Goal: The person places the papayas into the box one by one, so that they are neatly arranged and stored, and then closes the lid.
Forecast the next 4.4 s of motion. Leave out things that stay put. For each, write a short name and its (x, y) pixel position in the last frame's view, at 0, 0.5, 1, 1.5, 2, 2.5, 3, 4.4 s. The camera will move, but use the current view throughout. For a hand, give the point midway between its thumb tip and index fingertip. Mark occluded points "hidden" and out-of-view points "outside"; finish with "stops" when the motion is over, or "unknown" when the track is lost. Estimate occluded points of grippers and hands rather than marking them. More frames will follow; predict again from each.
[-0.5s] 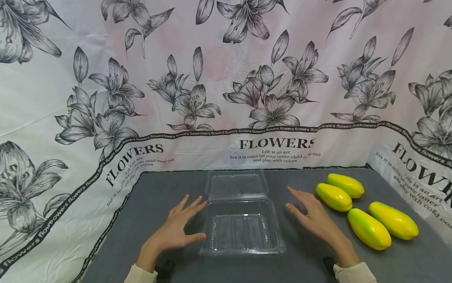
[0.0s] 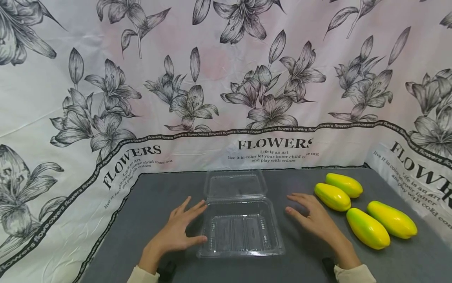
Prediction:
yellow-green papaya: (368, 229) (368, 229) (368, 229) (368, 229) (363, 228) (363, 228) (361, 227) (311, 208)
right hand: (290, 202) (306, 197) (344, 195) (361, 204) (358, 212) (359, 215) (358, 214) (309, 200)

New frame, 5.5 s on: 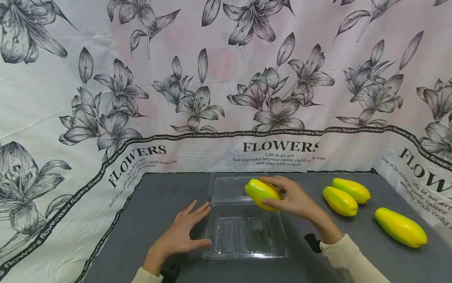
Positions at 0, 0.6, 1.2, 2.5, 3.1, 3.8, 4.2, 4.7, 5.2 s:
yellow-green papaya: (263, 194) (246, 197) (230, 205) (224, 215) stops
right hand: (263, 189) (247, 192) (231, 202) (226, 212) (228, 211) (235, 207) (246, 203) (268, 200) (293, 199)

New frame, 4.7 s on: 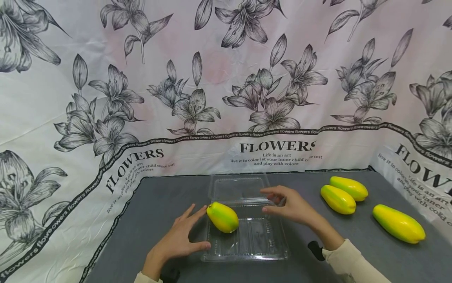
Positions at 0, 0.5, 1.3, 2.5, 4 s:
right hand: (265, 200) (290, 198) (345, 200) (402, 206) (399, 213)

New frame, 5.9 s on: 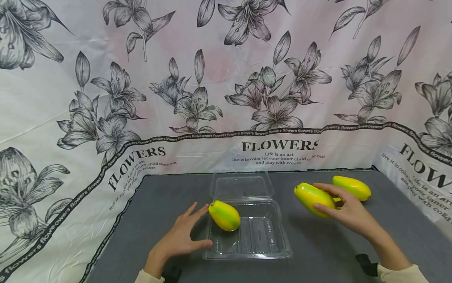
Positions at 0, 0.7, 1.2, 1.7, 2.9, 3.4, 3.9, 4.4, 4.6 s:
yellow-green papaya: (315, 200) (277, 202) (251, 208) (234, 221) (224, 236) (223, 240) stops
right hand: (315, 194) (280, 196) (253, 204) (236, 217) (227, 231) (226, 235) (229, 240) (236, 233) (245, 225)

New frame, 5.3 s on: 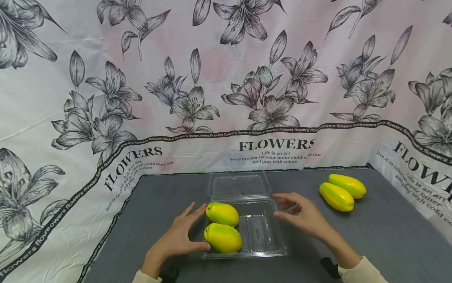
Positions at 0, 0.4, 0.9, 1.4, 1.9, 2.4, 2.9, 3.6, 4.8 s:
yellow-green papaya: (337, 197) (337, 197) (337, 197) (337, 197) (336, 200) (336, 200) (337, 201) (322, 199) (258, 212)
right hand: (276, 204) (298, 199) (325, 195) (340, 192) (342, 191) (341, 192) (341, 195) (325, 192) (264, 207)

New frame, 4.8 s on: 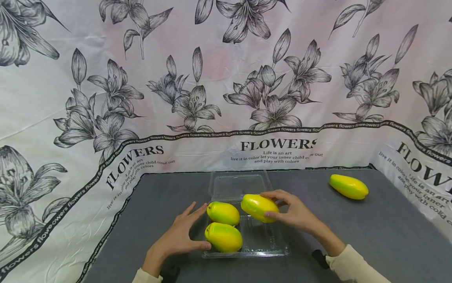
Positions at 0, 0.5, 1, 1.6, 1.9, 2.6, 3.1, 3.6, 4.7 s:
right hand: (266, 203) (260, 209) (260, 211) (260, 211) (259, 211) (260, 209) (271, 203) (289, 199) (337, 185)

